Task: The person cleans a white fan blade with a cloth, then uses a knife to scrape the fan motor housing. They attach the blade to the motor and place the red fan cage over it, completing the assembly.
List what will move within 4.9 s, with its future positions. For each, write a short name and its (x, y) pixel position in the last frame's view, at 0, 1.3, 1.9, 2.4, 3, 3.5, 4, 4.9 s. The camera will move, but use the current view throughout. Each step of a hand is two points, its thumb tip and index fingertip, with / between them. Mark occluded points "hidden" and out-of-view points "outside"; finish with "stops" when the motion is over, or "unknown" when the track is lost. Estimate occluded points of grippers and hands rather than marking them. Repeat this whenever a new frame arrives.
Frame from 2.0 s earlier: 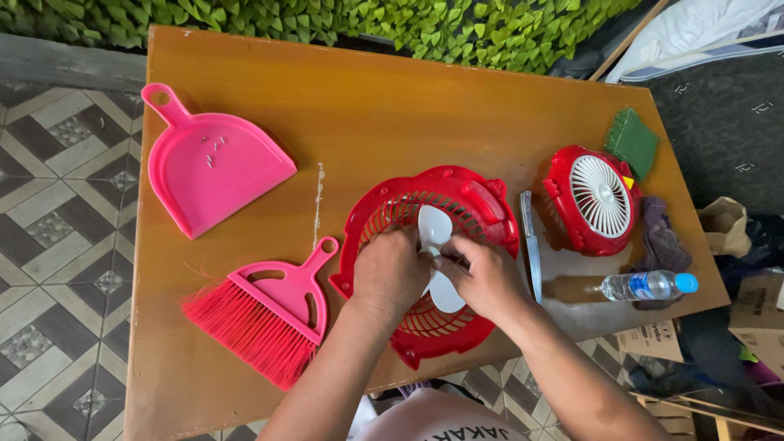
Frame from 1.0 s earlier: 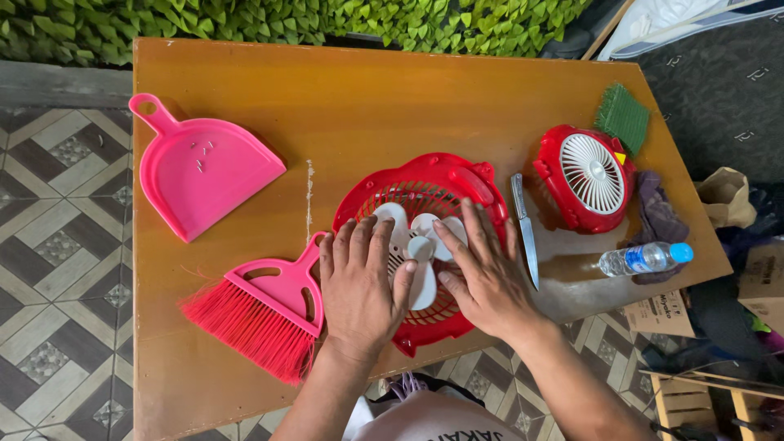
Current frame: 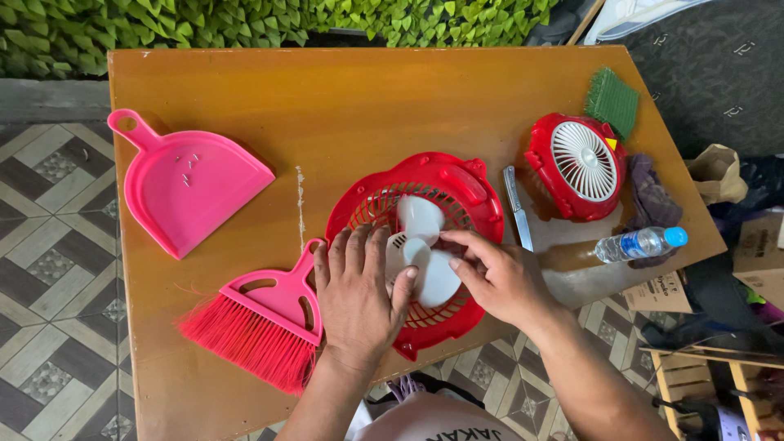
red rear fan cage with motor: (414, 251) (414, 251) (414, 251) (414, 251) (414, 251) (414, 251) (414, 251) (393, 263)
red fan cover with white grille: (578, 165) (594, 132) (432, 234) (417, 257) (407, 256) stops
left hand: (414, 268)/(379, 226) (406, 277)/(392, 259) (318, 270)/(296, 223) (326, 285)/(316, 234) (322, 283)/(313, 269) (335, 304)/(311, 272) (342, 305)/(312, 268) (352, 316)/(321, 286)
right hand: (453, 262)/(447, 235) (593, 172)/(573, 165) (491, 301)/(465, 260) (482, 273)/(491, 242) (473, 271)/(491, 236) (469, 271)/(497, 240) (473, 274)/(491, 237) (479, 259)/(494, 226)

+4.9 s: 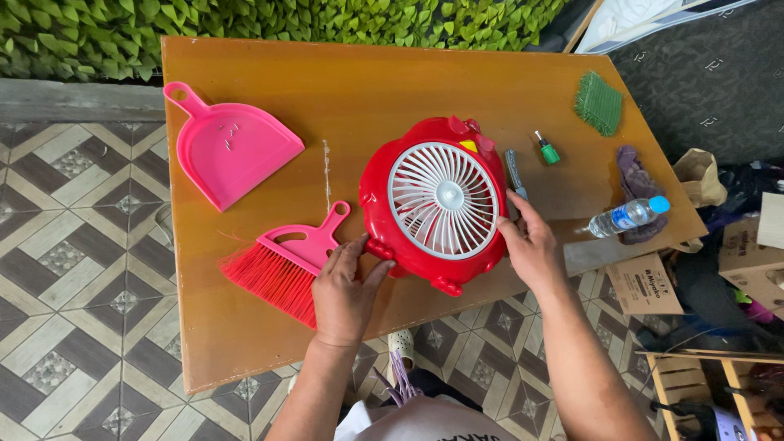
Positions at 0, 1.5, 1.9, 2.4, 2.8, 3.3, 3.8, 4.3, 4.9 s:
white fan blade: (435, 216) (451, 159) (464, 217) (427, 234) (421, 261) (434, 250) (435, 236) (455, 227) (452, 227)
red rear fan cage with motor: (423, 223) (451, 153) (458, 209) (422, 219) (412, 243) (426, 223) (429, 214) stops
red fan cover with white grille: (441, 201) (498, 185) (494, 268) (459, 279) (432, 309) (442, 285) (479, 253) (499, 239) (496, 245)
left hand: (390, 263)/(363, 236) (461, 248)/(449, 191) (425, 292)/(446, 262) (403, 304)/(416, 280) (388, 322)/(398, 298) (403, 272)/(375, 239) (479, 229)/(429, 170) (482, 235)/(448, 172) (474, 234)/(446, 169)
right hand: (500, 220)/(511, 193) (480, 228)/(474, 211) (496, 197)/(467, 185) (535, 214)/(478, 198) (487, 245)/(476, 228) (491, 235)/(488, 210) (488, 242)/(493, 210) (492, 179)/(484, 168) (488, 182)/(477, 165)

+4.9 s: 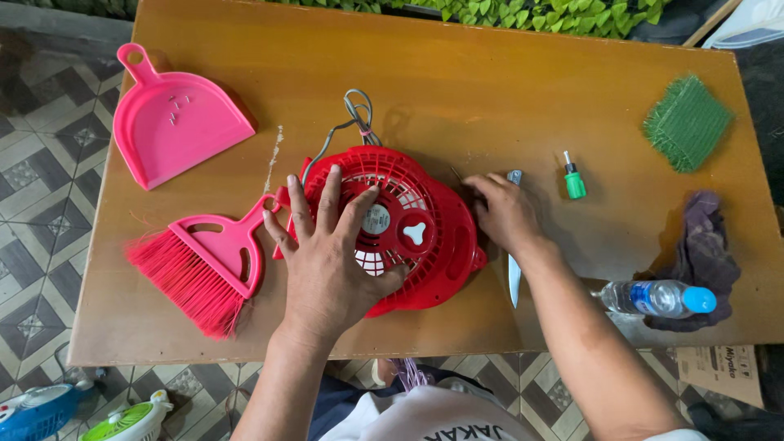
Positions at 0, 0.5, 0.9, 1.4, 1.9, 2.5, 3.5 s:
white fan blade: (370, 260) hidden hidden hidden (291, 239) (291, 239) hidden
red rear fan cage with motor: (383, 229) (380, 230) (353, 234) (361, 220) stops
red fan cover with white grille: (435, 290) (393, 302) (312, 299) (328, 293) (345, 287) stops
pink dustpan: (178, 123) (178, 123) (178, 123) (191, 126) (192, 160) (189, 162) (152, 145)
black and yellow screwdriver: (479, 205) (450, 199) (412, 192) stops
left hand: (397, 275)/(373, 189) (365, 229)/(352, 179) (204, 158)/(200, 139) (219, 204)/(203, 162) (218, 244)/(213, 217) (215, 242)/(214, 223) (363, 249)/(373, 180)
right hand: (479, 204)/(467, 182) (383, 197)/(385, 175) (249, 201)/(242, 176) (207, 193)/(202, 173) (218, 180)/(218, 164) (211, 185)/(210, 180) (427, 295)/(425, 288)

